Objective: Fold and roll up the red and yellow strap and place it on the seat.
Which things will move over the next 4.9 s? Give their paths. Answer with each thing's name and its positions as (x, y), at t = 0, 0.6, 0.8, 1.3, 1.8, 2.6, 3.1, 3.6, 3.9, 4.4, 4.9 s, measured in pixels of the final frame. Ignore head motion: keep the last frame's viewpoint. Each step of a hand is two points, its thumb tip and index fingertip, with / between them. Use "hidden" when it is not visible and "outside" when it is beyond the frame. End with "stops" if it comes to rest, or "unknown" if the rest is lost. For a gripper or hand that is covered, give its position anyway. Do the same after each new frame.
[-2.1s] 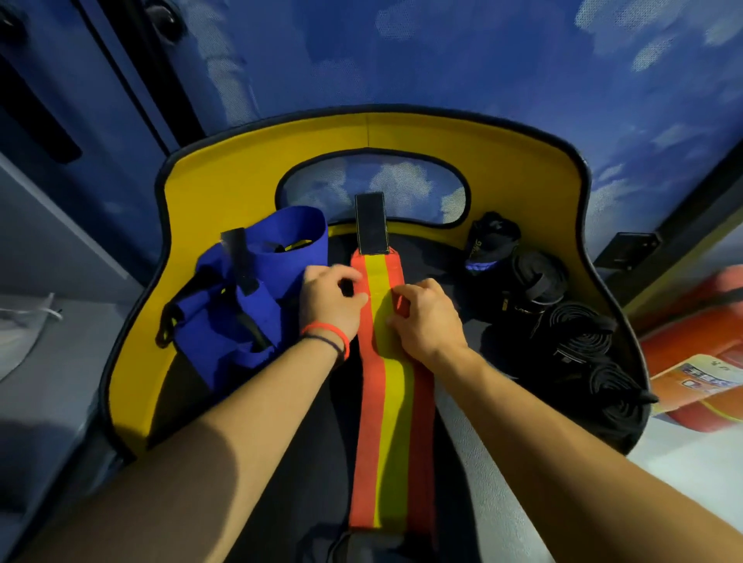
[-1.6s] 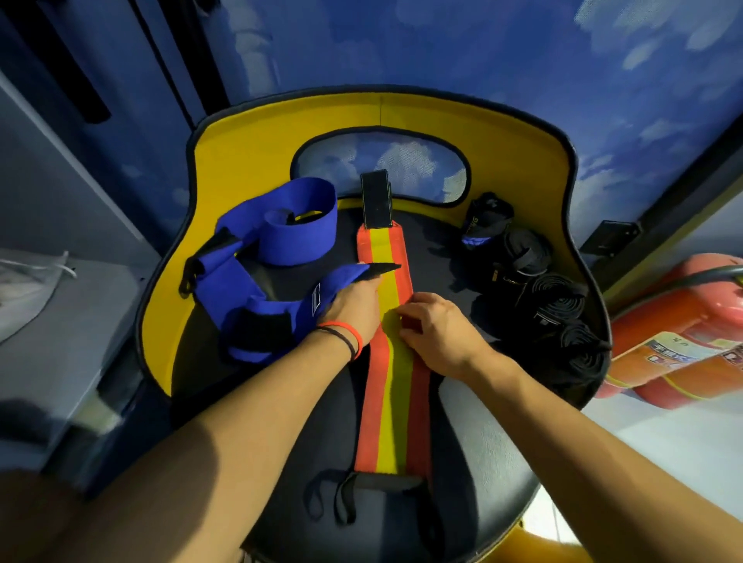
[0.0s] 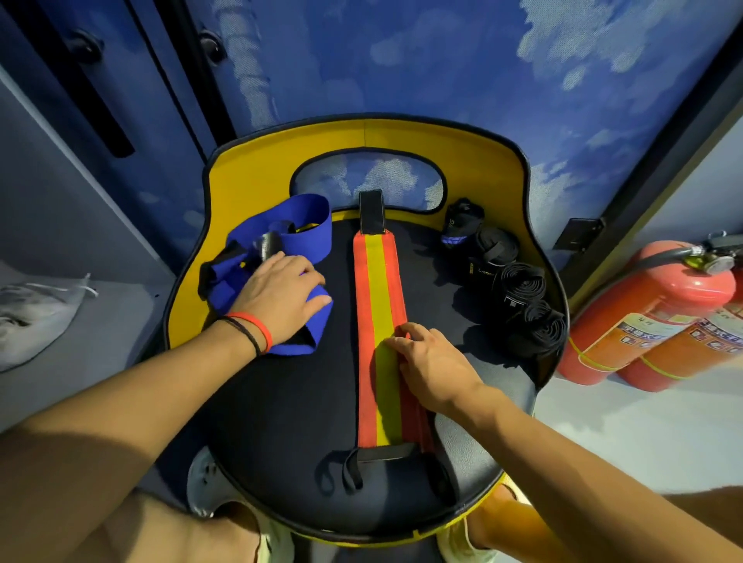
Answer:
red and yellow strap: (382, 331) (382, 337) (382, 340) (382, 341) (384, 338) (387, 348) (386, 349) (385, 344) stops
left hand: (328, 296)/(321, 279) (365, 415)/(376, 372) (364, 415)/(377, 373) (372, 424)/(380, 417) (361, 406)/(370, 404) (398, 450)/(396, 445) (400, 472)/(397, 451) (391, 459)/(378, 457) (389, 440)/(371, 449) (384, 419)/(369, 426) (385, 442)/(379, 430)
right hand: (409, 355)/(386, 332) (419, 427)/(400, 407) (428, 475)/(403, 449) (422, 430)/(421, 417) (419, 471)/(431, 451) (425, 477)/(421, 468) (416, 471)/(410, 455) (412, 455)/(411, 438) (415, 439)/(410, 430) (411, 451)/(411, 422) (413, 438)/(420, 431)

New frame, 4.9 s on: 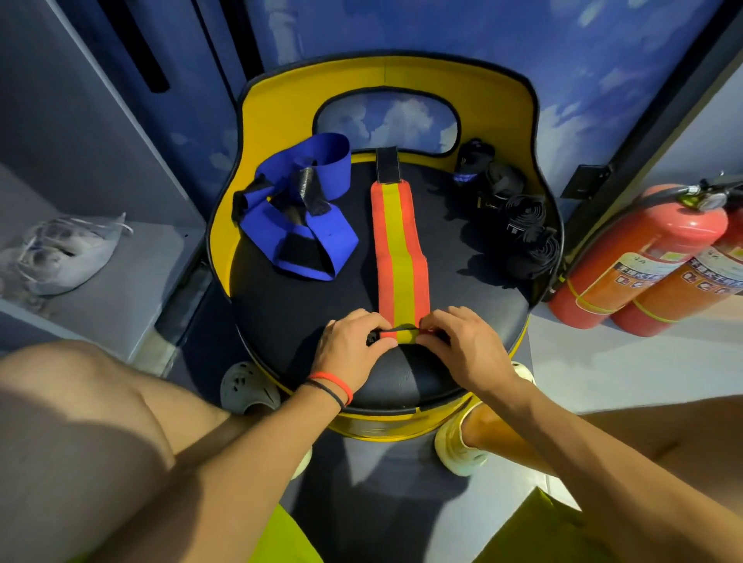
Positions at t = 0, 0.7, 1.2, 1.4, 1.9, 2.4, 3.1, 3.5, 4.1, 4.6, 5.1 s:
red and yellow strap: (399, 254) (402, 268) (401, 264) (400, 262) (403, 279) (403, 273) (405, 263) (405, 254) (402, 251) (412, 272) (415, 270)
left hand: (396, 337)/(391, 329) (395, 331)/(388, 341) (393, 325)/(393, 327) (397, 339)/(389, 323) (396, 344)/(389, 336) (395, 318)/(381, 324) (395, 302)/(398, 290) (386, 291)/(386, 289) (387, 293)/(391, 293) (395, 316)/(388, 306) (390, 306)/(386, 297)
right hand: (419, 336)/(425, 331) (421, 335)/(422, 335) (424, 344)/(420, 323) (422, 338)/(429, 324) (422, 335)/(432, 345) (419, 355)/(422, 326) (418, 333)/(418, 309) (413, 306)/(427, 299) (414, 305)/(427, 295) (418, 333)/(430, 321) (418, 320)/(429, 316)

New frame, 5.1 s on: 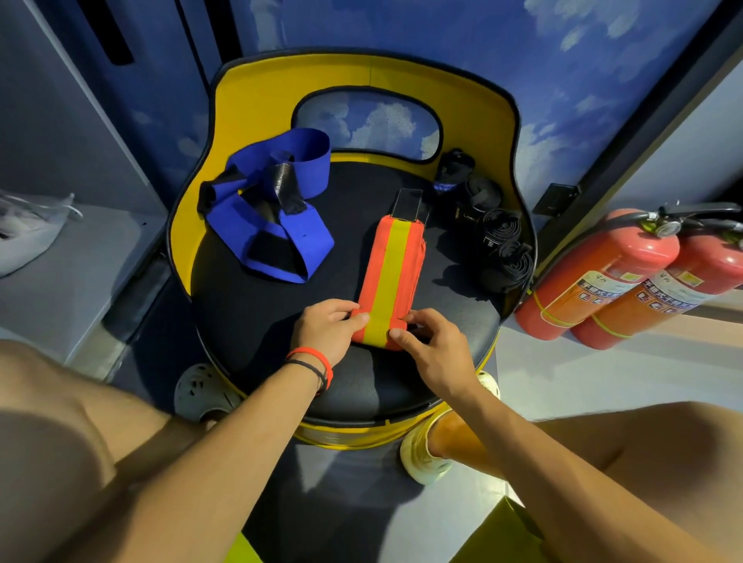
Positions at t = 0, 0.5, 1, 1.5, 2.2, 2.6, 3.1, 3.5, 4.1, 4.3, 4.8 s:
red and yellow strap: (391, 277) (358, 290) (369, 289) (368, 289) (373, 288) (374, 285) (373, 283) (379, 284) (379, 314) (378, 311) (378, 303)
left hand: (364, 314)/(360, 304) (360, 330)/(352, 334) (357, 326)/(357, 318) (358, 327)/(358, 318) (359, 324)/(355, 317) (358, 316)/(354, 317) (358, 301)/(346, 324) (360, 312)/(355, 319) (369, 326)/(353, 333) (375, 369)/(363, 340) (371, 312)/(347, 333)
right hand: (392, 329)/(403, 326) (387, 328)/(390, 328) (383, 331)/(386, 291) (382, 334)/(377, 296) (383, 334)/(379, 294) (382, 322)/(386, 296) (378, 358)/(380, 320) (377, 347)/(405, 324) (385, 337)/(405, 341) (383, 333)/(405, 337) (389, 353)/(396, 307)

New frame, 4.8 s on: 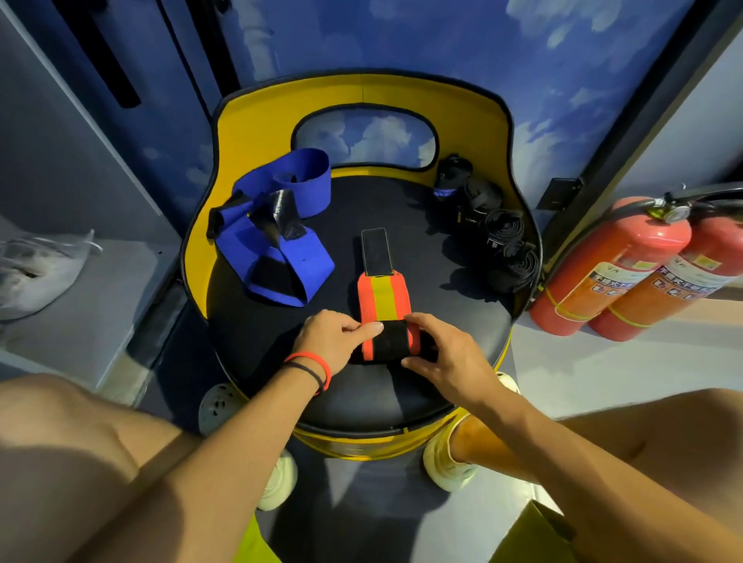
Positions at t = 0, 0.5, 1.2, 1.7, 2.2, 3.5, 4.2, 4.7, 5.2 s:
red and yellow strap: (387, 312) (384, 305) (389, 338) (390, 331) (389, 351) (388, 325) (389, 311) (393, 288) (396, 280)
left hand: (381, 322)/(359, 344) (373, 297)/(360, 320) (384, 329)/(352, 345) (384, 303)/(375, 314) (384, 356)/(380, 340) (385, 340)/(380, 295) (390, 282)/(379, 285) (402, 305)/(380, 278) (406, 293)/(377, 280)
right hand: (402, 362)/(405, 315) (398, 328)/(405, 302) (399, 333)/(422, 334) (394, 359)/(406, 313) (397, 365)/(401, 343) (390, 335)/(401, 313) (389, 343)/(397, 284) (386, 309)/(401, 262) (390, 306)/(401, 270)

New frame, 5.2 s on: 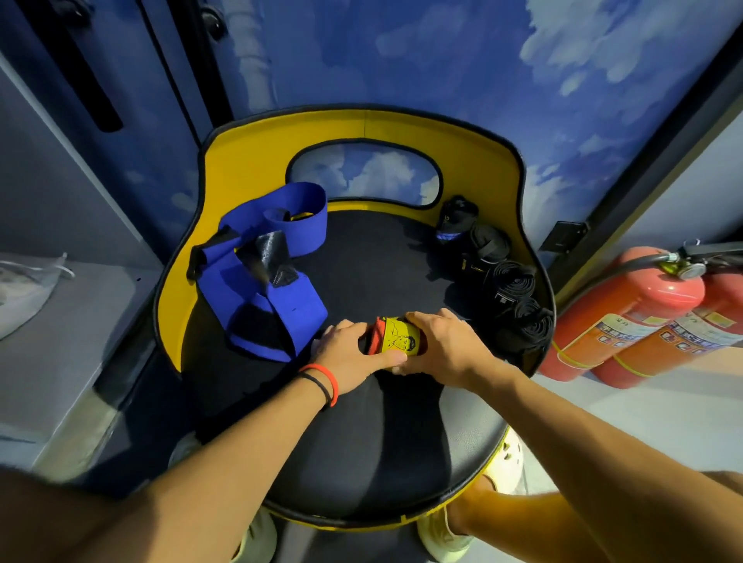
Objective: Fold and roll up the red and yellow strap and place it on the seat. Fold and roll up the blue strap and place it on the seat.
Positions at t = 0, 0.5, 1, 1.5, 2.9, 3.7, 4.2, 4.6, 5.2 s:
red and yellow strap: (396, 338) (386, 275) (405, 214) (420, 207) stops
blue strap: (264, 305) (264, 305) (264, 305) (264, 305) (270, 324) (344, 328) (326, 269) (320, 302) (334, 361)
left hand: (406, 353)/(374, 331) (402, 291)/(374, 255) (416, 226)/(395, 201) (417, 227)/(410, 192) (284, 288)/(285, 273) (332, 361)/(356, 310) (347, 240)/(354, 245) (343, 253)/(343, 236) (340, 284)/(336, 262)
right hand: (388, 366)/(401, 322) (393, 308)/(400, 261) (438, 237)/(442, 220) (445, 235)/(448, 213) (298, 300)/(306, 293) (413, 291)/(407, 290) (357, 270)/(373, 245) (388, 240)/(372, 234) (367, 312)/(373, 312)

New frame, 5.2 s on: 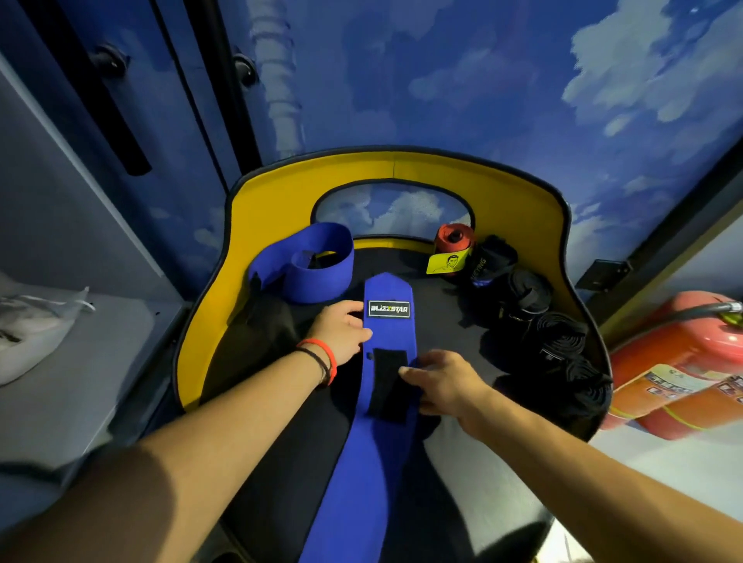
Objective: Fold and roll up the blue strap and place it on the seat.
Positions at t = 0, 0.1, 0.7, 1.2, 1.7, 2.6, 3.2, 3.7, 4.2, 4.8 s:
blue strap: (374, 447) (390, 440) (412, 415) (424, 405) (404, 439) stops
blue strap: (308, 265) (308, 265) (308, 265) (309, 264) (309, 342) (300, 431) (343, 463) (347, 464) (342, 445) (367, 412)
left hand: (369, 334)/(363, 308) (368, 339)/(360, 303) (384, 351)/(388, 318) (317, 287)/(320, 271) (309, 332)/(319, 327) (299, 340)/(297, 333) (336, 426)/(350, 401) (334, 349)/(338, 342) (328, 312)/(327, 302) (351, 277)/(346, 269)
right hand: (400, 368)/(406, 367) (403, 374)/(414, 371) (399, 376)/(409, 352) (391, 358)/(397, 330) (337, 366)/(344, 368) (325, 497)/(355, 513) (352, 340)/(351, 362) (363, 341)/(361, 337) (352, 375)/(360, 379) (397, 446)/(395, 453)

